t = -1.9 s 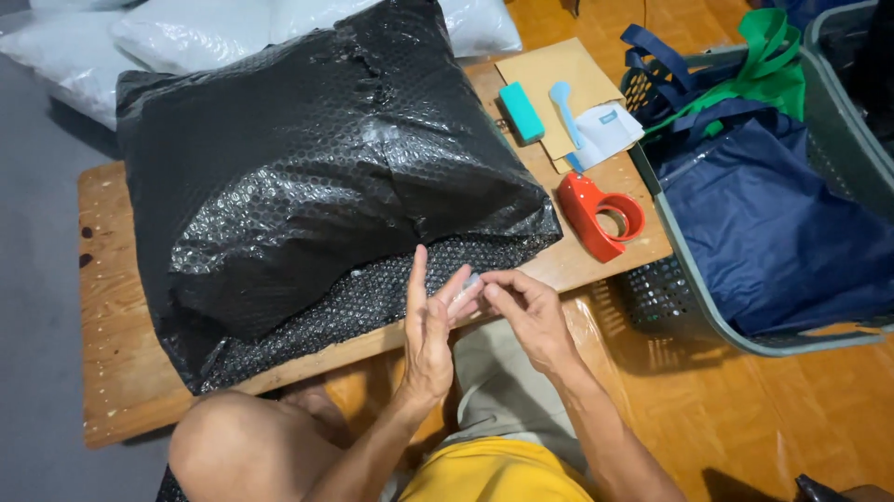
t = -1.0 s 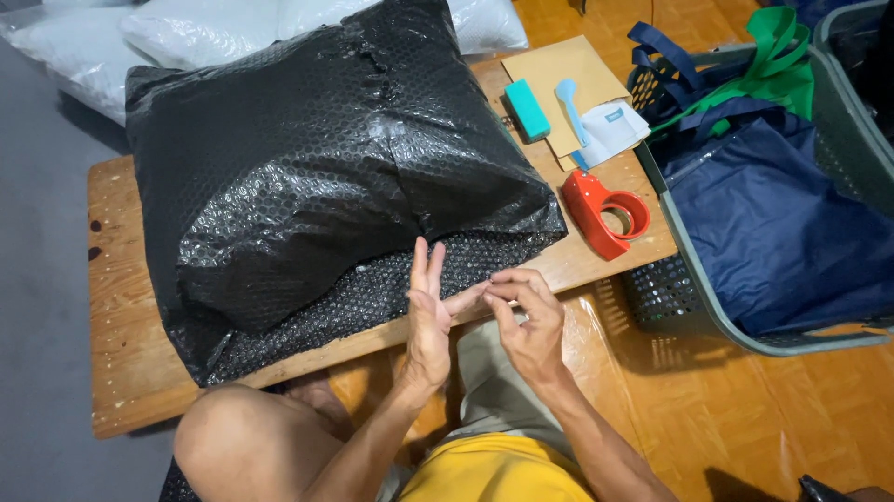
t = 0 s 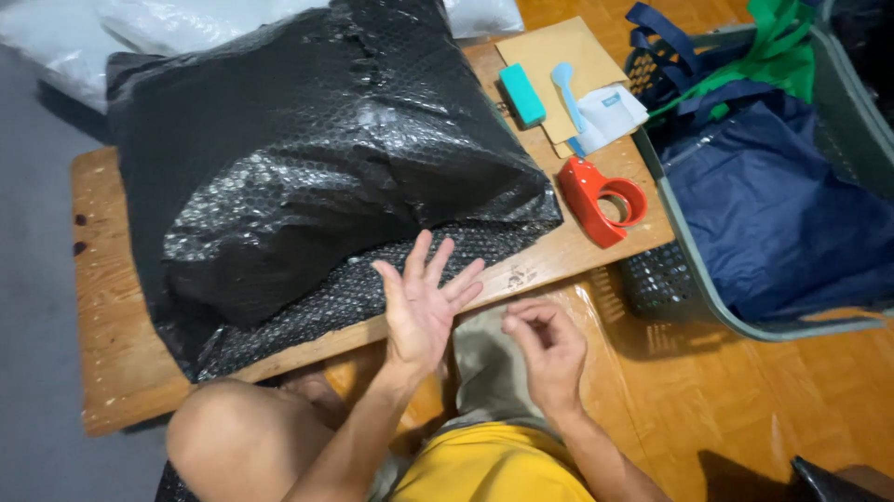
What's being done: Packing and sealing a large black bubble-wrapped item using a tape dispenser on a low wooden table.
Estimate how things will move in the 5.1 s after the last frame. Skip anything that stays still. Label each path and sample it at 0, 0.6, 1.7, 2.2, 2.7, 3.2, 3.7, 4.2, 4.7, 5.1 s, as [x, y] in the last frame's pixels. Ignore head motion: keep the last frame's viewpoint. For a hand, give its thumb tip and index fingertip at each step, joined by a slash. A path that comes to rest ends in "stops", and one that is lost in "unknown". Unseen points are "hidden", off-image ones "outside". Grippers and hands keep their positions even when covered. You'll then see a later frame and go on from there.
red tape dispenser: [599, 201] [599, 201] [605, 185] [531, 309] [482, 325] [473, 338] [476, 348] [479, 342] [475, 334] [481, 339]
piece of clear tape: [500, 321] [591, 275] hidden hidden hidden hidden hidden hidden hidden hidden
left hand: [374, 271]/[429, 232] [418, 251]/[451, 237] [465, 270]/[463, 250] [413, 266]/[461, 249] [443, 282]/[443, 254] [436, 286]/[441, 262] [440, 281]/[440, 255] [405, 265]/[444, 255] [426, 275]/[439, 249] [385, 264]/[437, 245]
right hand: [509, 326]/[517, 321] [598, 271]/[606, 282] [581, 210]/[601, 201] [538, 343]/[529, 331] [479, 389]/[477, 336] [468, 386]/[472, 356] [473, 391]/[471, 359] [474, 385]/[476, 355] stops

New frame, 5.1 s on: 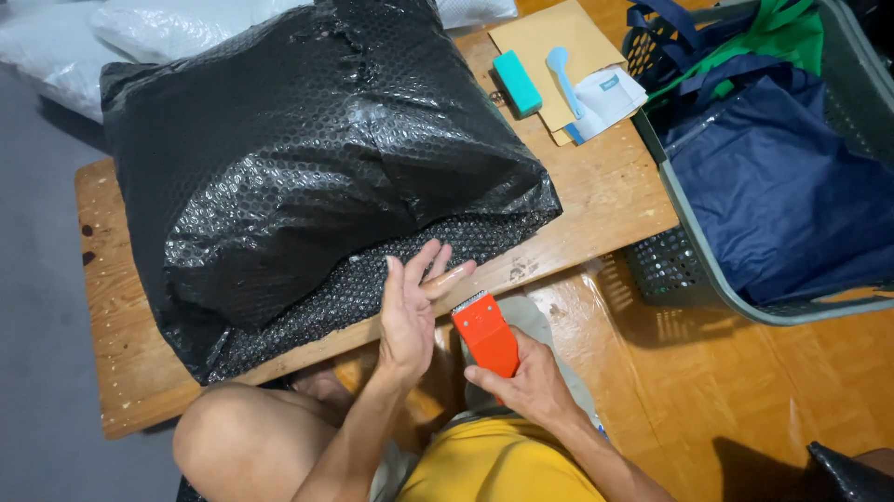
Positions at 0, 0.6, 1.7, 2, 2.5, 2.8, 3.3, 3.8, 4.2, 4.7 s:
red tape dispenser: [486, 336] [482, 337] [495, 332] [557, 263] [598, 175] [601, 184] stops
piece of clear tape: hidden hidden hidden [474, 257] [457, 273] [460, 280] [477, 284] [486, 295] [492, 304] [534, 289]
left hand: [386, 264]/[439, 243] [426, 283]/[448, 250] [469, 337]/[492, 272] [442, 316]/[459, 234] [349, 279]/[440, 230] [364, 284]/[447, 232] [419, 318]/[461, 244] [466, 356]/[461, 244] [500, 383]/[473, 243] [511, 361]/[483, 245]
right hand: [476, 376]/[481, 352] [476, 373]/[480, 358] [488, 376]/[494, 354] [533, 297]/[555, 280] [576, 198]/[610, 191] [556, 232]/[559, 213] [497, 282]/[495, 273] [506, 288]/[507, 285] [504, 296]/[509, 293] [546, 295]/[554, 294]

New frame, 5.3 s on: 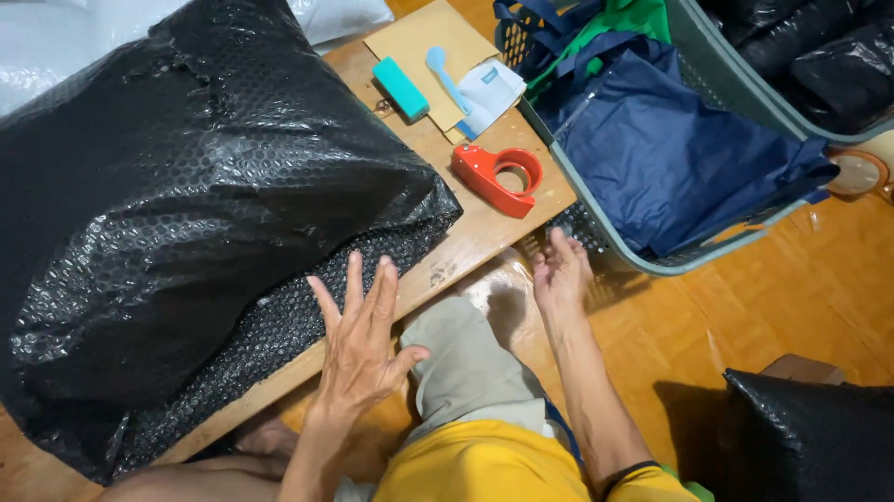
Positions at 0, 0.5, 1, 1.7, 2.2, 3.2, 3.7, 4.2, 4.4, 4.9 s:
red tape dispenser: [496, 179] [496, 179] [496, 179] [482, 258] [420, 334] [405, 346] [402, 351] [405, 355] [404, 351] [402, 347]
left hand: [432, 358]/[393, 267] [429, 350]/[392, 267] [424, 324]/[385, 262] [310, 299]/[353, 266] [306, 302]/[344, 273] [355, 313]/[352, 298] [350, 312]/[336, 290] [346, 312]/[333, 291] [333, 307]/[336, 290] [278, 312]/[331, 290]
right hand: [556, 228]/[570, 238] [543, 223]/[559, 235] [569, 220]/[594, 224] [486, 280]/[492, 279] [424, 356]/[432, 350] [410, 398]/[423, 365] [405, 401]/[412, 372] [410, 402]/[419, 376] [407, 398]/[420, 372] [406, 394]/[414, 372]

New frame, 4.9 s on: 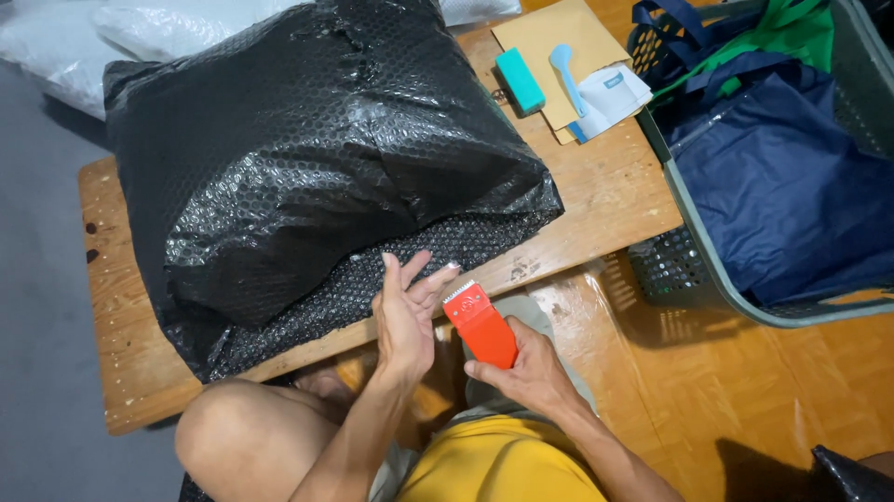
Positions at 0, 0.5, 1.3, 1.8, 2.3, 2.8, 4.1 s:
red tape dispenser: [481, 325] [482, 328] [482, 319] [492, 327] [502, 309] [613, 177] [614, 173]
piece of clear tape: hidden hidden hidden hidden [472, 288] [456, 264] [501, 286]
left hand: [382, 262]/[426, 255] [377, 265]/[426, 251] [406, 266]/[432, 247] [466, 294]/[464, 259] [481, 299]/[488, 281] [382, 262]/[437, 231] [461, 320]/[476, 254]
right hand: [475, 370]/[487, 351] [473, 366]/[485, 351] [477, 362]/[490, 344] [480, 359]/[487, 340] [489, 336]/[495, 317] [588, 204]/[622, 194] [512, 287]/[513, 277]

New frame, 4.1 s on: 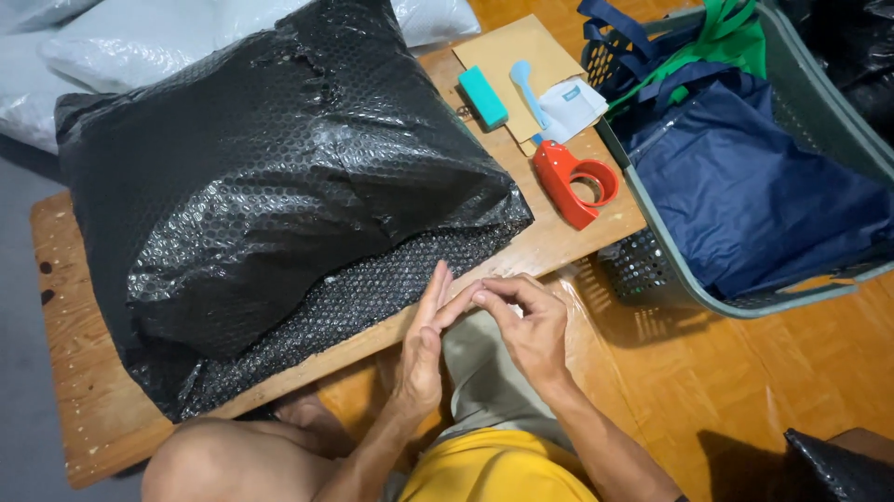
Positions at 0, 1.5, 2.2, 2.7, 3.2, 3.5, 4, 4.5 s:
large black bubble-wrapped package: [279, 209] [279, 209] [279, 209] [279, 209] [283, 194] [285, 193] [269, 197] [263, 192]
piece of clear tape: [468, 298] [533, 288] [530, 283] hidden hidden hidden hidden hidden
left hand: [427, 336]/[441, 268] [400, 298]/[420, 253] [400, 297]/[414, 254] [333, 285]/[322, 270] [278, 290]/[274, 315] [272, 293]/[268, 313] [366, 267]/[361, 270] [376, 209]/[397, 203]
right hand: [480, 299]/[481, 289] [541, 287]/[548, 294] [536, 276]/[546, 286] [531, 254]/[536, 254] [402, 232]/[406, 241] [416, 225]/[432, 230] [412, 224]/[412, 236] [421, 239]/[435, 234]

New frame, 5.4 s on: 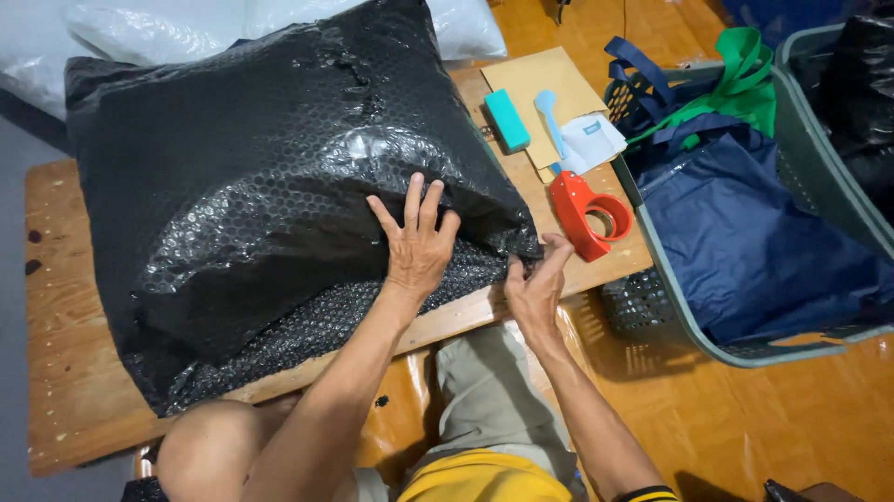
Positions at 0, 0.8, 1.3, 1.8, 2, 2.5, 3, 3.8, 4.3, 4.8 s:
large black bubble-wrapped package: [288, 204] [295, 196] [295, 194] [286, 199] [282, 202] [283, 199] [279, 203] [286, 198] [304, 195] [305, 194]
left hand: [451, 209]/[445, 216] [477, 243]/[490, 224] [487, 252]/[491, 214] [477, 253]/[487, 211] [480, 257]/[487, 210] [481, 254]/[488, 212] [478, 252]/[490, 212] [478, 251]/[489, 211] [464, 273]/[468, 266] [394, 233]/[401, 226]
right hand: [516, 261]/[546, 236] [524, 261]/[510, 250] [499, 256]/[529, 237] [498, 246]/[521, 235] [502, 247]/[521, 238] [495, 226]/[501, 226] [503, 214]/[508, 216] [486, 248]/[524, 218] [486, 257]/[512, 237] [421, 312]/[421, 296]

